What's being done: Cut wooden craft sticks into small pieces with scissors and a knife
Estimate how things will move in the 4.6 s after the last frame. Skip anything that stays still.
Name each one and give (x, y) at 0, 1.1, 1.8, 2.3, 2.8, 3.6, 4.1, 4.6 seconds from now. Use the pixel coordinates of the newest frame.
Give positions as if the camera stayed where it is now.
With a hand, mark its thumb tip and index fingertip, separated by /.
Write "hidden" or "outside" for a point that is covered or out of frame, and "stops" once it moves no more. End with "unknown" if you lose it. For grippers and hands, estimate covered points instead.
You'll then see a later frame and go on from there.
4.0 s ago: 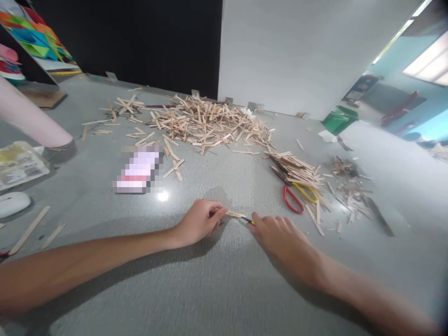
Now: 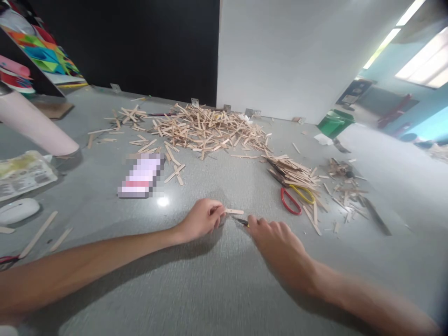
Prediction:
wooden craft stick: (232, 211) (233, 206) (228, 206) (218, 210) (223, 203) (226, 207) (226, 208) (228, 210)
yellow and black utility knife: (246, 223) (268, 227) (260, 227) (259, 221) (265, 237) (264, 240) (263, 243) (258, 242)
left hand: (227, 208)/(222, 222) (230, 204)/(231, 209) (231, 199)/(232, 210) (226, 190)/(223, 201) (234, 208)/(234, 208) (238, 224)/(230, 223) (238, 224)/(229, 224) (238, 226)/(234, 222)
right hand: (262, 230)/(256, 232) (255, 226)/(265, 239) (250, 227)/(255, 238) (250, 221)/(254, 230) (256, 242)/(254, 253) (257, 245)/(251, 254) (255, 247)/(249, 254) (252, 247)/(247, 255)

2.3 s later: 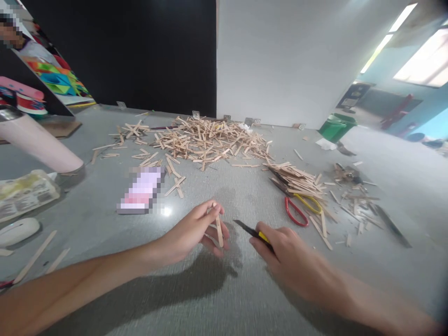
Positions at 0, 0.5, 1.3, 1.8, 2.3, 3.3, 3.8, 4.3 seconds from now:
wooden craft stick: (218, 227) (223, 220) (226, 225) (226, 226) (228, 228) (234, 226) (234, 225) (231, 217)
yellow and black utility knife: (262, 237) (265, 260) (261, 263) (262, 265) (258, 264) (273, 267) (276, 267) (274, 263)
left hand: (226, 204)/(224, 216) (235, 227)/(235, 224) (239, 244)/(231, 242) (239, 245)/(230, 243) (239, 246)/(235, 241) (235, 246)/(239, 240) (241, 243)/(243, 235) (241, 233)/(242, 224)
right hand: (253, 237)/(258, 247) (260, 264)/(259, 277) (261, 267)/(255, 278) (260, 269)/(253, 277) (256, 269)/(251, 278) (256, 267)/(268, 284) (260, 258)/(265, 266) (258, 253)/(272, 264)

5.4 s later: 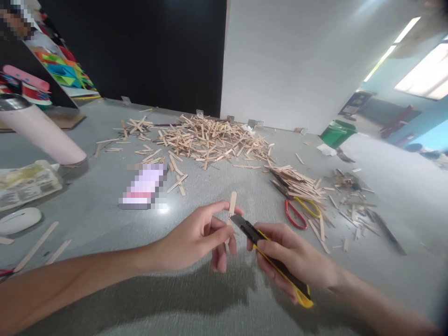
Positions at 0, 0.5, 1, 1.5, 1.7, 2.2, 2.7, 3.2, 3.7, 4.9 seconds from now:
wooden craft stick: (232, 211) (230, 210) (227, 213) (226, 213) (227, 214) (226, 215) (233, 207) (239, 212) (239, 215) (238, 219)
yellow and black utility knife: (272, 258) (267, 257) (263, 229) (274, 247) stops
red and yellow handled scissors: (293, 201) (293, 201) (293, 201) (291, 202) (291, 203) (310, 192) (326, 259) (291, 287) (288, 285) (282, 297)
left hand: (241, 227)/(243, 216) (240, 224)/(240, 215) (236, 223)/(237, 213) (234, 219)/(236, 215) (235, 221)/(236, 215) (234, 222)/(232, 218) (245, 217)/(234, 212) (247, 226)/(240, 220) (246, 230)/(240, 224) (240, 240)/(240, 228)
right hand: (253, 241)/(250, 252) (248, 239)/(249, 251) (259, 229)/(263, 235) (298, 209)/(301, 206) (298, 213)/(299, 215) (296, 197)/(292, 203) (326, 229)/(282, 273) (287, 284)/(275, 335) (279, 279)/(281, 333) (269, 289)/(274, 328)

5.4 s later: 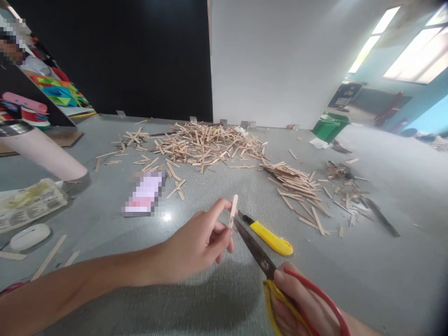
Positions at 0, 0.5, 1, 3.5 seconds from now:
wooden craft stick: (232, 214) (232, 217) (228, 229) (223, 218)
red and yellow handled scissors: (274, 276) (271, 279) (268, 282) (278, 260)
left hand: (238, 232)/(236, 222) (227, 233)/(236, 223) (214, 244)/(230, 235) (220, 233)/(219, 233)

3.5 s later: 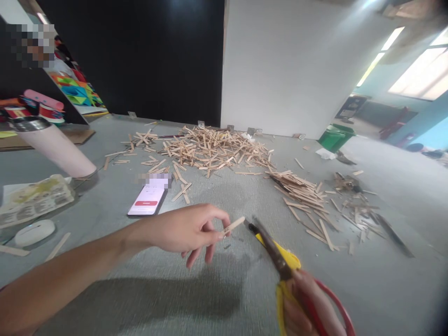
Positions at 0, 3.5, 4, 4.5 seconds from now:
red and yellow handled scissors: (287, 275) hidden (272, 289) (273, 290)
left hand: (229, 242)/(227, 242) (236, 238)/(233, 238) (239, 244)/(233, 242) (242, 243)/(241, 237)

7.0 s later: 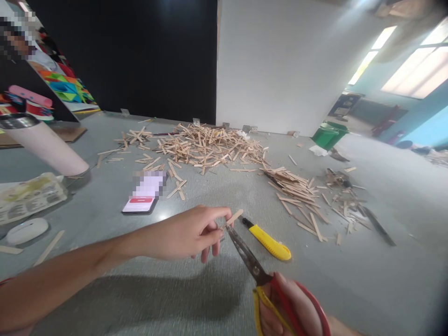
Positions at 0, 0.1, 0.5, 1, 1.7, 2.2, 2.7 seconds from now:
wooden craft stick: (232, 220) (232, 219) (231, 224) (232, 222) (224, 213) (230, 213) (235, 227)
red and yellow handled scissors: (264, 280) (264, 279) (262, 282) (263, 279) (276, 255) (269, 270) (268, 289)
left hand: (229, 233)/(226, 235) (228, 233)/(227, 235) (225, 237)/(230, 239) (225, 233)/(232, 231) (223, 228)/(223, 226) (228, 220)/(228, 228) (231, 231)/(229, 239)
right hand: (279, 259)/(278, 329) (278, 263)/(275, 327) (264, 281)/(276, 302) (266, 268)/(285, 324) (274, 251)/(282, 297) (271, 265)/(265, 312) (275, 302)/(273, 320)

